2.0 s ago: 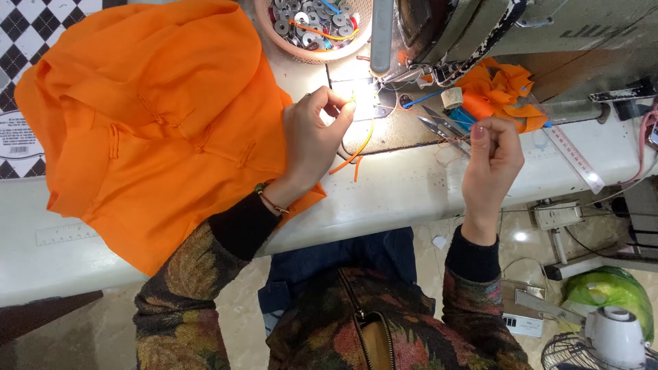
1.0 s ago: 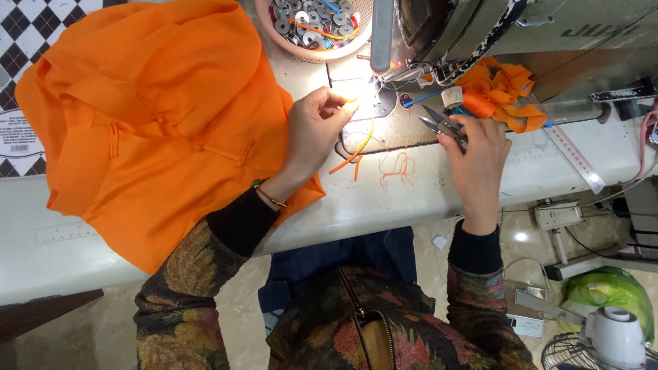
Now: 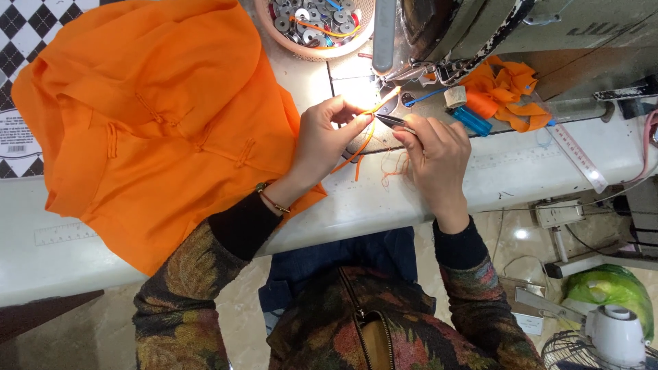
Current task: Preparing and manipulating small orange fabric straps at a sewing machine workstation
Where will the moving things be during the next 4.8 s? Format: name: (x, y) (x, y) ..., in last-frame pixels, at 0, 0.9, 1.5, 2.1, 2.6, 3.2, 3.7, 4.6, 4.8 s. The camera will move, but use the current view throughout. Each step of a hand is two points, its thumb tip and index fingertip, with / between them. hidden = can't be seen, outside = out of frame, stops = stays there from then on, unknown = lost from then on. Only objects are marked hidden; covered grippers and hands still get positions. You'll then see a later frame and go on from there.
metal thread snips: (398, 123) (392, 122) (431, 141) (431, 128) (458, 130) (471, 134) stops
folded orange fabric strap: (382, 102) (386, 105) (393, 129) (339, 100) (321, 84) stops
long orange fabric strap: (360, 149) (360, 149) (360, 149) (360, 149) (360, 149) (360, 153) (361, 151) (372, 134) (375, 130)
short orange strap offcut: (358, 170) (358, 170) (358, 170) (358, 170) (358, 170) (358, 170) (379, 151) hidden hidden
left hand: (367, 117)/(367, 113) (369, 123)/(369, 118) (389, 140)/(388, 125) (330, 104)/(333, 92) (361, 135)/(367, 129) (369, 146)/(359, 145) (367, 126)/(364, 128) (389, 147)/(393, 146) (381, 149)/(379, 151)
right hand: (394, 132)/(402, 127) (391, 129)/(395, 129) (397, 129)/(402, 124) (403, 135)/(425, 103) (457, 132)/(463, 124) (391, 153)/(388, 149) (392, 137)/(392, 137) (388, 145)/(387, 146) (384, 150)/(387, 152)

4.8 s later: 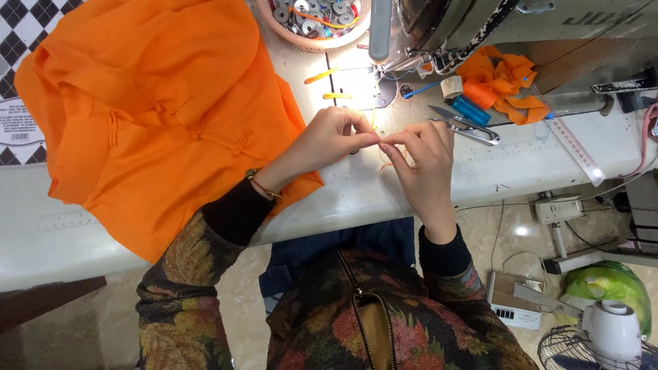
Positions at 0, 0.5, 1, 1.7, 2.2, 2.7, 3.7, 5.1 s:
long orange fabric strap: (373, 121) (351, 149) (352, 147) (351, 150) (352, 150) hidden hidden (359, 142)
loose orange thread: (387, 164) (395, 160) (396, 158) (395, 163) (392, 161) (395, 160) (387, 156) (378, 152)
left hand: (379, 140)/(377, 143) (373, 124)/(373, 131) (373, 125)/(374, 130) (379, 131)/(377, 136) (379, 126)/(375, 132) (386, 134)/(388, 136) (382, 134)/(385, 137) (361, 104)/(369, 99)
right hand: (382, 141)/(385, 143) (386, 262)/(372, 275) (379, 225)/(381, 223) (388, 129)/(399, 121) (388, 133)/(386, 134) (394, 131)/(393, 124) (391, 136)/(403, 145) (377, 154)/(369, 131)

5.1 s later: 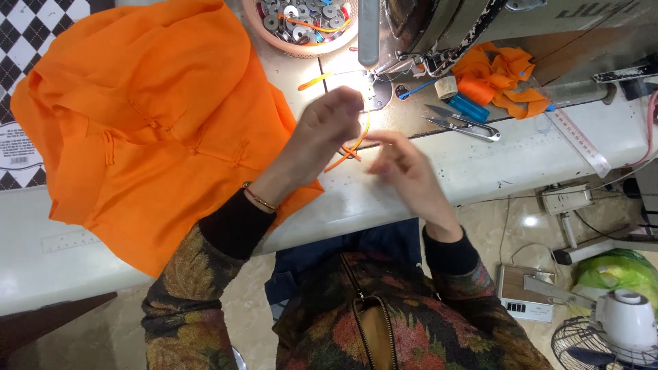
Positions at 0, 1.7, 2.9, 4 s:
folded orange fabric strap: hidden (321, 91) (306, 96) (306, 96)
long orange fabric strap: (356, 144) (356, 144) (368, 137) (371, 139)
loose orange thread: (373, 156) (473, 155) (492, 158) (492, 158)
left hand: (354, 108)/(362, 102) (311, 94)/(311, 91) (367, 156)/(358, 147) (366, 141)/(372, 137)
right hand: (373, 158)/(364, 134) (656, 100)/(651, 100) (371, 138)/(377, 136) (375, 142)/(378, 136)

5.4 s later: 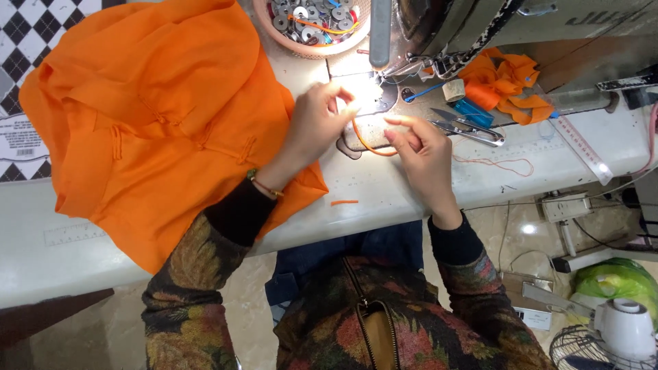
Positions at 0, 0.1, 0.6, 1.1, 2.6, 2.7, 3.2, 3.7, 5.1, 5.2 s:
metal thread snips: (471, 128) (471, 128) (471, 128) (471, 128) (417, 127) (410, 124) (406, 126) (406, 127) (463, 136) (463, 136)
folded orange fabric strap: (334, 99) (380, 112) (383, 121) (383, 125) (376, 118) (374, 119) (376, 120) (375, 120) (367, 118) (368, 122)
long orange fabric strap: (366, 145) (371, 147) (375, 150) (378, 150) (381, 147) (380, 147) (381, 147) (381, 147) (367, 129) (367, 131)
left hand: (357, 108)/(351, 102) (375, 124)/(374, 113) (383, 128)/(380, 121) (383, 134)/(387, 130) (379, 123)/(382, 116) (379, 121)/(382, 114) (380, 121)/(384, 114) (381, 123)/(386, 116) (365, 119)/(368, 110) (367, 119)/(368, 116)
right hand: (387, 130)/(388, 120) (391, 125)/(392, 114) (390, 126)/(395, 114) (391, 128)/(395, 123) (402, 134)/(407, 126) (396, 133)/(402, 127) (394, 129)/(397, 135) (397, 124)/(400, 137) (372, 132)/(374, 130) (376, 134)/(376, 132)

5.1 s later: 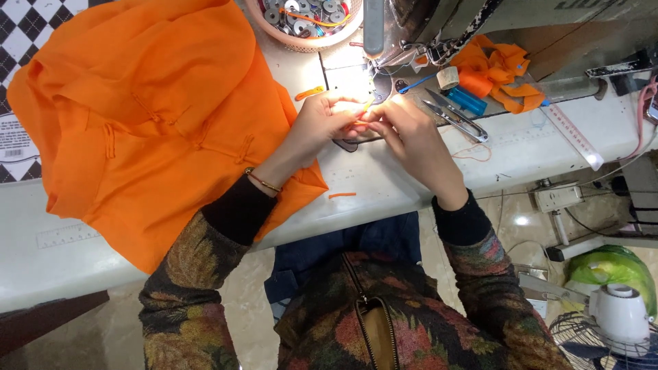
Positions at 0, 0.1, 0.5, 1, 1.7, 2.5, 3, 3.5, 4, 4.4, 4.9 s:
folded orange fabric strap: (364, 109) (365, 113) (360, 121) (371, 120) (376, 115) (378, 109) (378, 111) (378, 109) (377, 109) (374, 106) (319, 97)
long orange fabric strap: (363, 122) (363, 124) (362, 125) (377, 120) (383, 116) (379, 131) (377, 131) (375, 127) (372, 127) (370, 122) (380, 114)
left hand: (361, 112)/(363, 103) (362, 112)/(364, 109) (360, 105)/(366, 120) (367, 121)/(371, 122) (369, 118)/(375, 118) (369, 113)/(377, 112) (371, 116)/(379, 113) (370, 111)/(377, 112) (366, 109)/(375, 109) (364, 108)/(366, 104) (385, 121)/(388, 122)
right hand: (369, 124)/(370, 122) (372, 126)/(372, 124) (379, 123)/(379, 121) (385, 123)/(384, 118) (392, 123)/(391, 113) (387, 110)/(385, 97) (385, 109)/(383, 97) (389, 107)/(386, 94) (392, 106)/(391, 97) (393, 106)/(396, 99) (391, 124)/(386, 121)

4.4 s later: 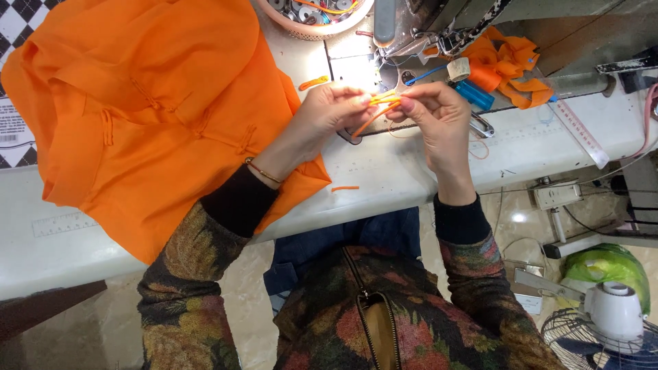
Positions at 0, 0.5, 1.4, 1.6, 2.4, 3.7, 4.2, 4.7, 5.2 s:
folded orange fabric strap: (382, 98) (325, 86) stops
long orange fabric strap: (377, 114) (388, 106) (372, 110) (376, 113) (397, 105) (398, 117) (400, 110) (379, 111) (377, 99)
left hand: (372, 100)/(373, 95) (393, 113)/(396, 115) (383, 94)/(386, 111) (383, 104)/(389, 117) (387, 122)/(395, 127) (387, 117)/(392, 122) (388, 121)/(390, 119) (374, 102)/(361, 93) (375, 107)/(379, 99)
right hand: (401, 98)/(404, 91) (399, 117)/(395, 114) (373, 126)/(370, 118) (414, 106)/(400, 104) (395, 106)/(394, 101) (388, 118)/(390, 112) (407, 108)/(406, 101) (387, 121)/(391, 120) (372, 118)/(375, 118)

